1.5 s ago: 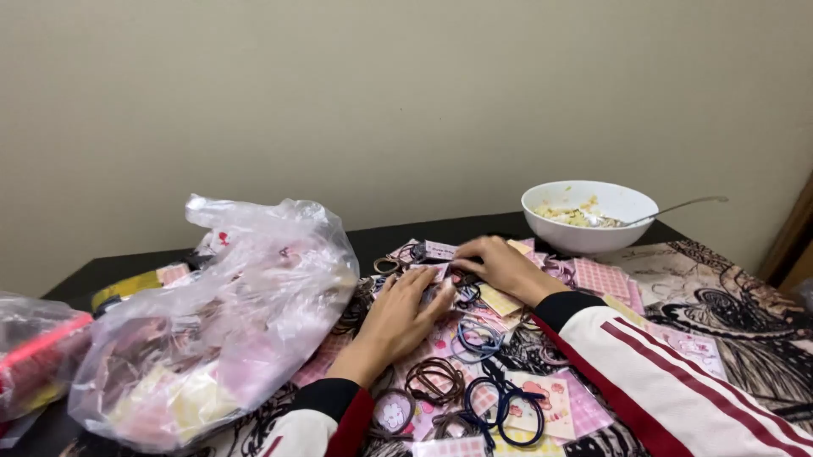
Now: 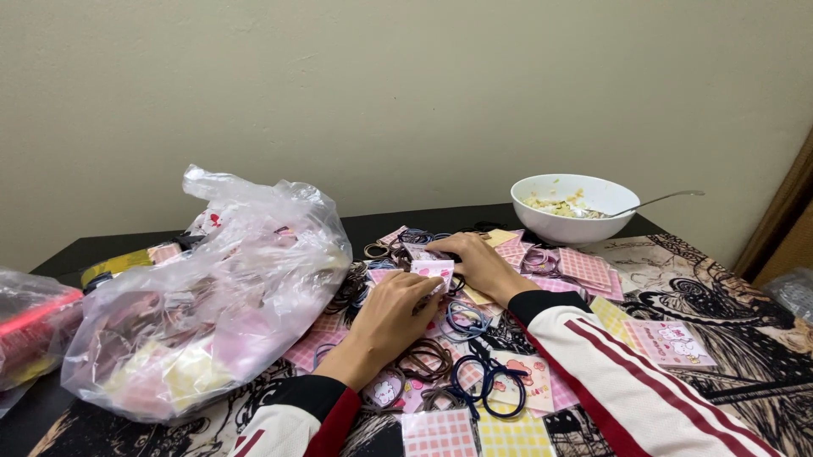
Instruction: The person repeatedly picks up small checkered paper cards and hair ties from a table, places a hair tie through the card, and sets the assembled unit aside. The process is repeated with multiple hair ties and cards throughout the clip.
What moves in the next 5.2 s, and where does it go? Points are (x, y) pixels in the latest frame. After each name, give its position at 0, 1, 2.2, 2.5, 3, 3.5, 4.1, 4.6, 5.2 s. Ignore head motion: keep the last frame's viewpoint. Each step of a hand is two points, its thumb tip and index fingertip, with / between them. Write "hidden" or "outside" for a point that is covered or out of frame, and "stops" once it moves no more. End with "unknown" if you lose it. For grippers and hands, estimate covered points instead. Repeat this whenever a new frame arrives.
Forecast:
pink checkered card packet: (432, 274) (436, 281) (443, 290) (446, 299) (442, 289) (454, 296) stops
left hand: (440, 299)/(443, 284) (452, 278)/(448, 274) (451, 282)/(449, 285) (449, 281)/(447, 285) (462, 296)/(455, 292) (473, 314)/(466, 306) (459, 295)/(457, 313) (458, 295)/(461, 305) (465, 300)/(458, 319)
right hand: (434, 269)/(428, 250) (462, 281)/(458, 264) (467, 276)/(464, 253) (454, 288)/(443, 285) (456, 287)/(448, 290) (466, 278)/(454, 277) (463, 278)/(454, 276) (463, 281)/(461, 272) (463, 274)/(460, 278)

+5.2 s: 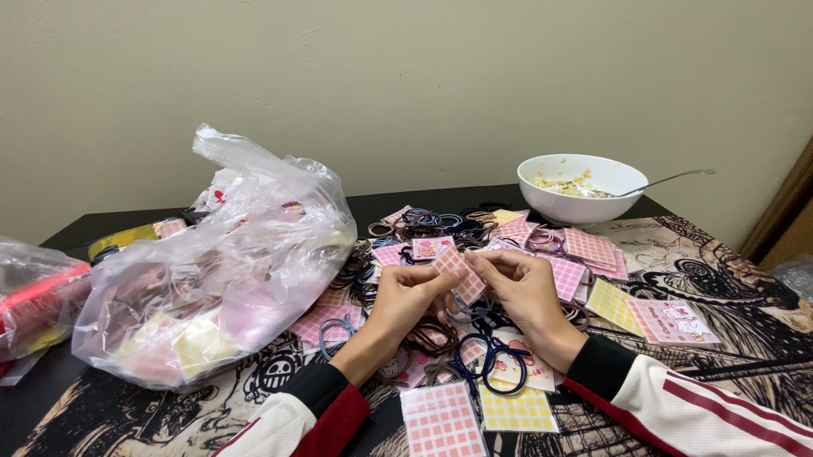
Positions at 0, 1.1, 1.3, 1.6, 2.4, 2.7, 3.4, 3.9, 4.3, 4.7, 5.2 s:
pink checkered card packet: (459, 274) (474, 261) (468, 269) (463, 252) (439, 262) (418, 262) (406, 262) (419, 266) (423, 273) (431, 285) (429, 277)
light blue hair tie: (474, 301) (474, 301) (474, 301) (474, 301) (474, 301) (474, 301) (443, 320) (421, 333) (450, 287) (453, 283) (438, 339)
left hand: (467, 276)/(460, 294) (473, 268)/(477, 283) (466, 279)/(471, 285) (475, 252)/(457, 238) (468, 246)/(464, 257) (450, 248)/(453, 252) (427, 252)/(433, 255) (448, 260)/(445, 265) (460, 278)/(453, 262) (463, 265)/(456, 262) (454, 271)/(458, 277)
right hand: (465, 250)/(462, 255) (490, 229)/(484, 236) (504, 220)/(493, 232) (493, 230)/(483, 239) (487, 232)/(479, 236) (482, 226)/(476, 236) (492, 245)/(484, 238) (427, 351)/(406, 312) (451, 283)/(445, 272) (453, 281)/(450, 278) (431, 312)/(423, 304)

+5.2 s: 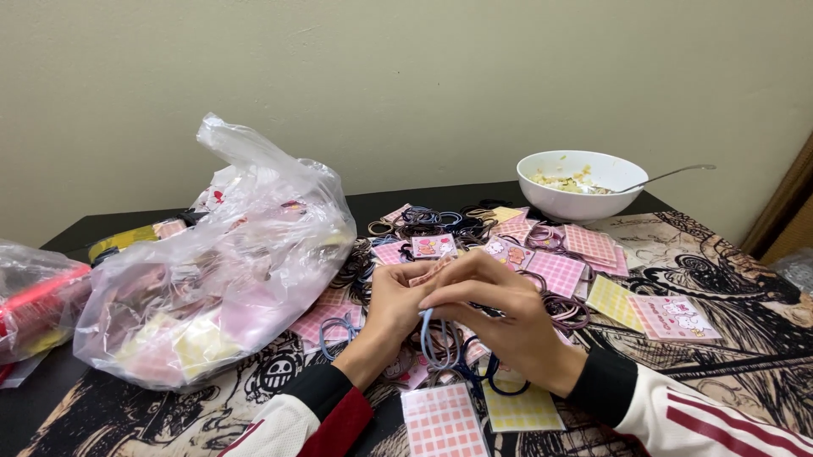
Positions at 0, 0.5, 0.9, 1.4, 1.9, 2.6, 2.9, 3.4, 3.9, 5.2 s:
pink checkered card packet: (429, 275) (434, 281) (433, 282) (436, 287) (438, 289) (441, 289) (439, 288) (437, 280) (443, 259) (460, 254)
light blue hair tie: (438, 338) (459, 270) (453, 272) (453, 269) (449, 268) (453, 265) (456, 265) (456, 240) (476, 234) hidden
left hand: (454, 269)/(458, 275) (463, 279)/(457, 265) (470, 275)/(459, 262) (469, 272)/(456, 262) (467, 263)/(461, 257) (465, 273)/(459, 257) (462, 272)/(452, 253) (460, 257)/(449, 252) (450, 255)/(445, 254) (447, 251)/(440, 250)
right hand: (431, 311)/(423, 302) (458, 264)/(464, 252) (458, 259)/(466, 250) (459, 262)/(462, 254) (460, 264)/(461, 257) (463, 261)/(472, 250) (459, 265)/(462, 253) (468, 249)/(456, 261) (464, 253)/(462, 252) (452, 265)/(448, 264)

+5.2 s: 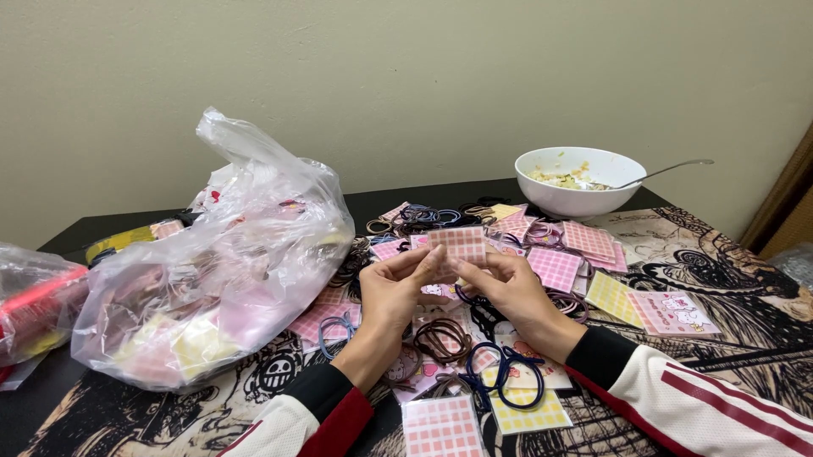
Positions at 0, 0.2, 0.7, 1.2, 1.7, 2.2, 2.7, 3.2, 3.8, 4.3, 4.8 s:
pink checkered card packet: (457, 251) (447, 243) (452, 265) (451, 272) (450, 268) (449, 270) (453, 267) (459, 265) (463, 261) stops
left hand: (445, 249)/(438, 247) (435, 238)/(429, 244) (460, 252)/(447, 237) (453, 249)/(445, 234) (450, 245)/(440, 232) (451, 246)/(447, 235) (441, 251)/(444, 230) (440, 265)/(449, 237) (438, 237)/(432, 244) stops
right hand: (449, 262)/(446, 262) (455, 263)/(456, 235) (465, 245)/(464, 238) (465, 247)/(467, 228) (488, 224)/(472, 243) (493, 221)/(476, 249) (484, 226)/(472, 247) (474, 230)/(468, 240) (480, 224)/(473, 234) (482, 224)/(477, 233) (487, 222)/(481, 230)

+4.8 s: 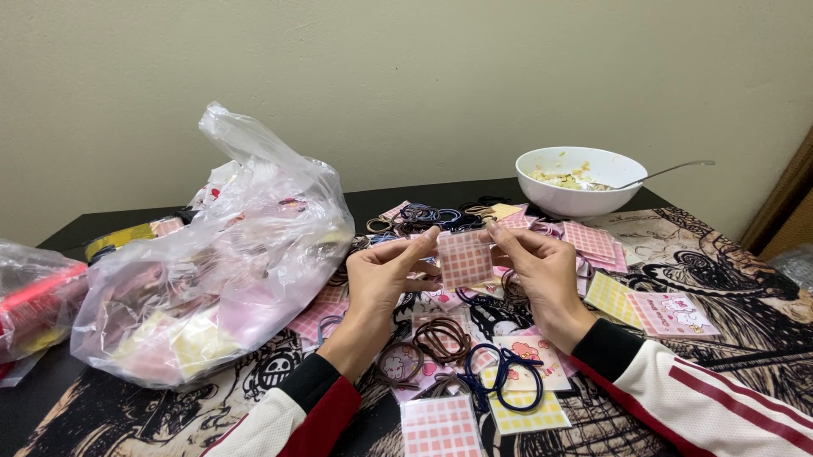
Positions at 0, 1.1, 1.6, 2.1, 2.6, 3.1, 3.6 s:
left hand: (441, 233)/(434, 242) (443, 242)/(431, 241) (442, 241)/(430, 240) (441, 242)/(432, 241) (441, 241)/(430, 239) (444, 239)/(427, 238) (429, 239)/(404, 222)
right hand: (487, 221)/(481, 230) (475, 232)/(478, 225) (477, 232)/(480, 225) (478, 231)/(484, 222) (471, 234)/(473, 231) (468, 232)/(469, 231) (464, 238)/(463, 237)

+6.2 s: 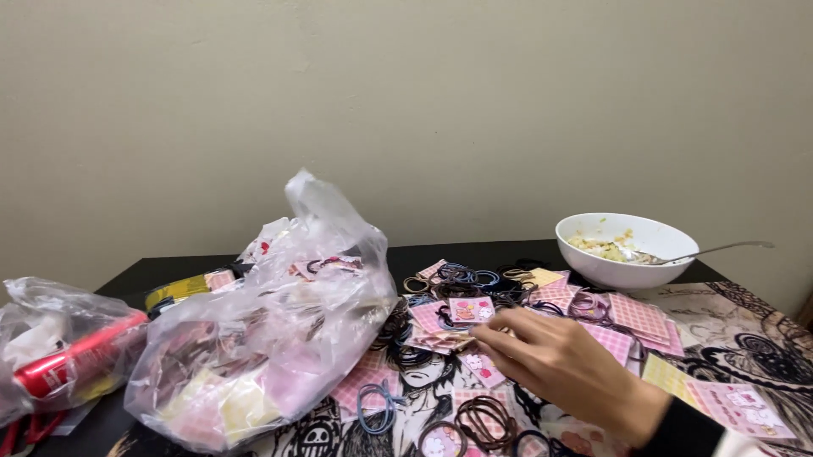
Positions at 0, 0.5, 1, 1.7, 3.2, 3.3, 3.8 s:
pink checkered card packet: hidden hidden hidden (503, 350) (484, 373) stops
right hand: (484, 354)/(475, 336) (525, 375)/(505, 345) (493, 434)/(484, 427) (522, 352)/(519, 339) (498, 370)/(494, 353) (499, 370)/(494, 353) (506, 377)/(500, 350)

